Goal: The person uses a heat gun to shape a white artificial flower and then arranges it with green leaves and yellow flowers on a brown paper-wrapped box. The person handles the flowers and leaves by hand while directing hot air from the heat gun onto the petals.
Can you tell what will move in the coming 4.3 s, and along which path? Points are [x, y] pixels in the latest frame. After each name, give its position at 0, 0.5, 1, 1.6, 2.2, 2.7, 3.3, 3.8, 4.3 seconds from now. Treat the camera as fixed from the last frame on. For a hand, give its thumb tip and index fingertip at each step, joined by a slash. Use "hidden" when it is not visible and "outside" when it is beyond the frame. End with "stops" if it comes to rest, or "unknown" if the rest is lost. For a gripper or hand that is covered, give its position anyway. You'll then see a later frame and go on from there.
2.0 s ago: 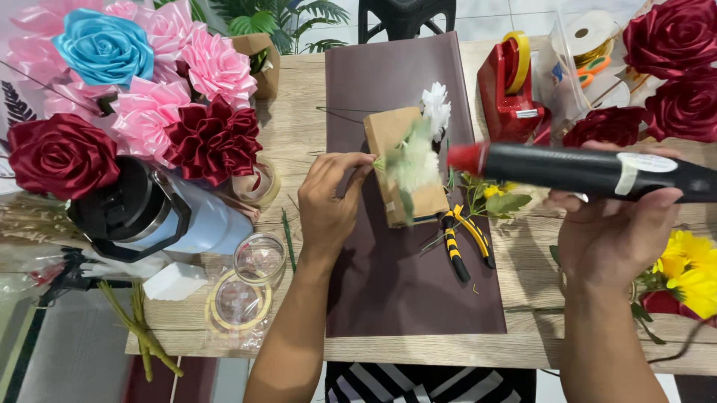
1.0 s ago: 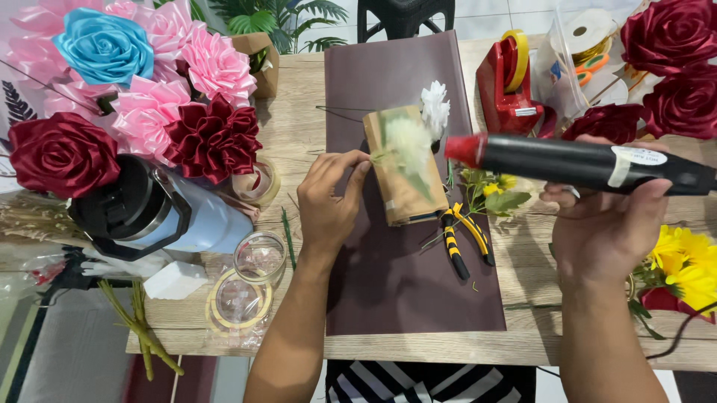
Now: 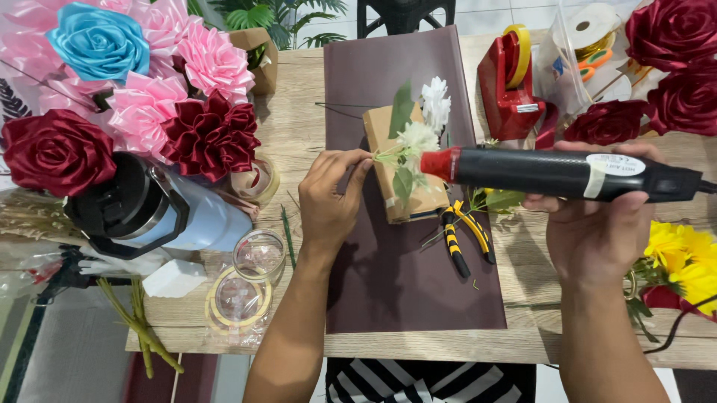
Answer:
black heat gun with red nozzle: [551, 174] [585, 167] [603, 161] [624, 162] [662, 181] [686, 188] outside outside outside
white flower sprig with green leaves: [414, 146] [412, 146] [382, 116] [395, 109] [502, 174] [473, 179] stops
bunch of yellow flowers: [681, 262] [681, 262] [681, 262] [681, 262] [681, 262] [681, 262] [681, 262] outside outside
left hand: [369, 161]/[367, 157] [366, 159]/[367, 155] [351, 153]/[354, 155] [370, 159]/[373, 153] [464, 202]/[465, 194] [443, 195]/[435, 180] [613, 297]/[610, 294] [673, 279]/[650, 260] [631, 227]/[617, 220]
right hand: [636, 193]/[621, 153] [684, 182]/[654, 146] [707, 186]/[637, 145] outside/[643, 148] outside outside/[714, 195] outside outside outside

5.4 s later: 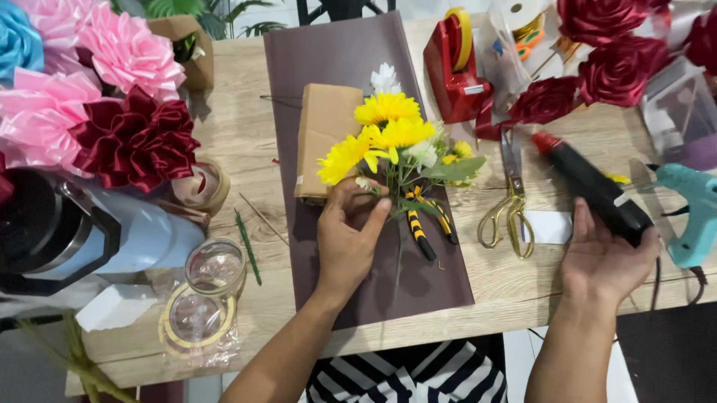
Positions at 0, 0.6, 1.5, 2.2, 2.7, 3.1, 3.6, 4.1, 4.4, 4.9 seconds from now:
black heat gun with red nozzle: [594, 188] [581, 176] stops
bunch of yellow flowers: [390, 134] [382, 133] [350, 112] [355, 123] [360, 123] [356, 126] [383, 131] stops
large single yellow daisy: [350, 157] [371, 180] [315, 175] [350, 187] [346, 193] [344, 192] [322, 169] [366, 185] [426, 214] [426, 216]
yellow and black cutting pliers: [423, 217] [421, 221] [416, 241] [414, 236] [415, 239] [415, 241] [412, 232] [390, 257] [413, 263] [413, 263]
left hand: [386, 203]/[375, 191] [385, 206]/[377, 204] [340, 189]/[357, 193] [357, 199]/[357, 225] [353, 204]/[351, 227] [344, 199]/[347, 212] [335, 192]/[335, 179] [355, 199]/[357, 197] [399, 217]/[401, 217] [406, 217]/[418, 212]
right hand: [657, 228]/[619, 204] [421, 241]/[435, 209] [429, 245]/[432, 270] [409, 230]/[419, 256] [410, 227]/[413, 261] [405, 233]/[415, 270] [400, 245]/[415, 261] [404, 268]/[412, 243] [460, 193]/[468, 193] [435, 218]/[437, 213]

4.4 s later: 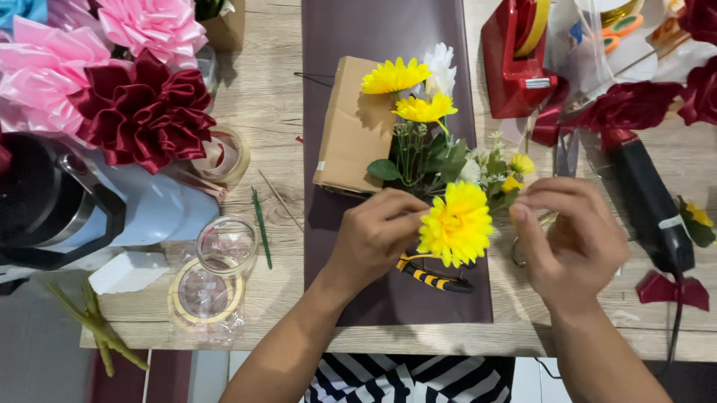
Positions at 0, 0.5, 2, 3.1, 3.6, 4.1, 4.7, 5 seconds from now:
black heat gun with red nozzle: [648, 199] [648, 199] [648, 199] [648, 199] [648, 199] [648, 199] [635, 203] [558, 246]
large single yellow daisy: [456, 224] [457, 228] [452, 211] [453, 216] [463, 209] [472, 204] [472, 256] [487, 299]
left hand: [424, 223]/[427, 222] [433, 223]/[447, 221] [426, 216]/[437, 220] [436, 215]/[447, 208] [438, 216]/[446, 213] [452, 227]/[464, 222] [463, 243]/[460, 237] [488, 295]/[478, 290]
right hand: [500, 207]/[510, 208] [467, 232]/[470, 229] [474, 237]/[463, 231] [455, 223]/[457, 206] [452, 218]/[463, 196] [467, 201]/[475, 187] [631, 231]/[656, 193] [549, 248]/[542, 222]

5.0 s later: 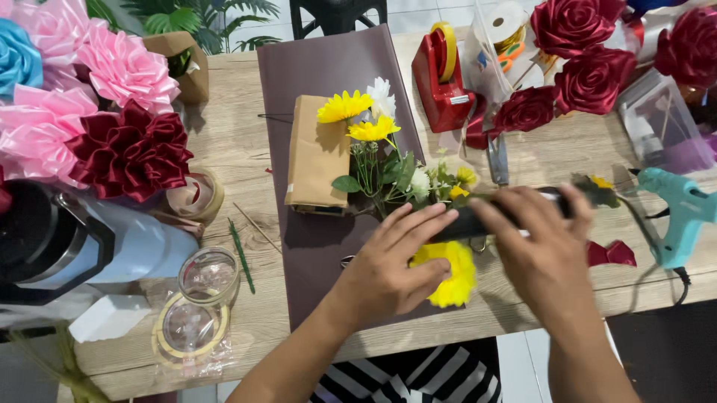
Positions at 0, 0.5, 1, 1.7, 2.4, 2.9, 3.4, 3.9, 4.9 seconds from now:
black heat gun with red nozzle: [493, 217] [418, 212] [436, 202] [554, 153] [518, 154] [507, 152] [509, 148] stops
large single yellow daisy: [446, 272] [400, 237] [414, 240] [355, 179] [344, 174] [342, 183] [341, 164] [348, 165] [355, 172]
left hand: [446, 267]/[438, 266] [390, 227]/[384, 242] [403, 227]/[395, 240] [322, 183]/[323, 183] [310, 177]/[301, 178] [300, 175]/[296, 170] [297, 173]/[297, 172] [314, 182]/[317, 172] [325, 182]/[328, 176]
right hand: [491, 225]/[479, 202] [454, 224]/[476, 232] [458, 205]/[451, 173] [618, 122]/[577, 116] [569, 150]/[554, 127] [561, 146]/[530, 132] [557, 141]/[512, 133] [559, 139]/[511, 132] [563, 138]/[506, 134]

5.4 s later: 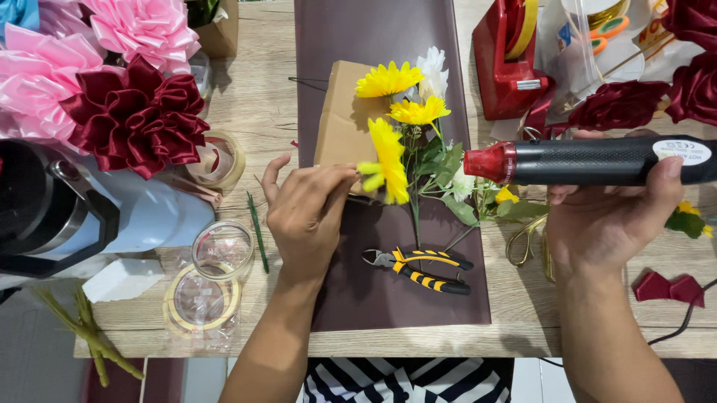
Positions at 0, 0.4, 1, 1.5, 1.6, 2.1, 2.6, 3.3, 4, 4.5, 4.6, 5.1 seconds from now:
large single yellow daisy: [388, 162] [388, 159] [386, 164] [386, 163] [387, 164] [392, 171] [397, 171] [398, 175] [387, 168] [388, 163] [386, 164] [384, 170]
right hand: [674, 164]/[603, 144] [671, 165]/[597, 145] [674, 165]/[594, 146] [676, 166]/[596, 147] [676, 166]/[597, 149] [674, 168]/[624, 141] stops

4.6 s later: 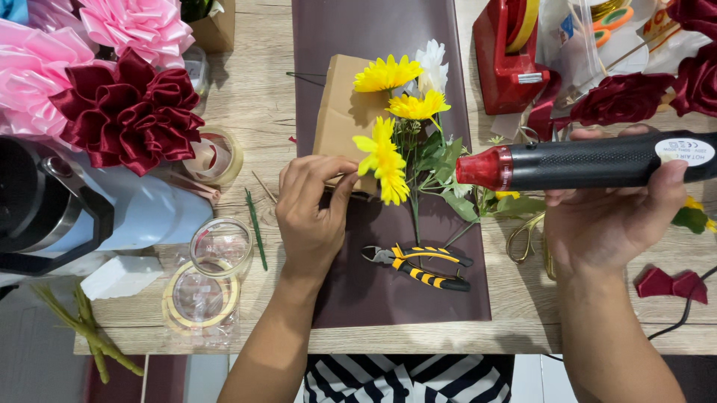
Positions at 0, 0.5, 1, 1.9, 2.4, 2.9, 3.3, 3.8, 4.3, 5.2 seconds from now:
black heat gun with red nozzle: [592, 163] [593, 162] [591, 162] [590, 162] [587, 208] [582, 208] stops
large single yellow daisy: [384, 160] [382, 166] [384, 150] [375, 145] [361, 130] [364, 132] [366, 137] [351, 136] [361, 132] [376, 146]
left hand: [358, 172]/[353, 169] [351, 174]/[351, 175] [345, 170]/[352, 158] [341, 165]/[339, 161] [333, 163]/[330, 160] [332, 164]/[335, 170] [338, 165]/[332, 162] [337, 163]/[332, 160] [339, 166]/[330, 163] [345, 165]/[341, 162]
right hand: [676, 165]/[622, 136] [675, 165]/[623, 135] [673, 165]/[620, 136] [671, 171]/[630, 136] [650, 254]/[659, 192] [642, 261]/[656, 198] [638, 253]/[654, 191] [642, 249]/[654, 190] stops

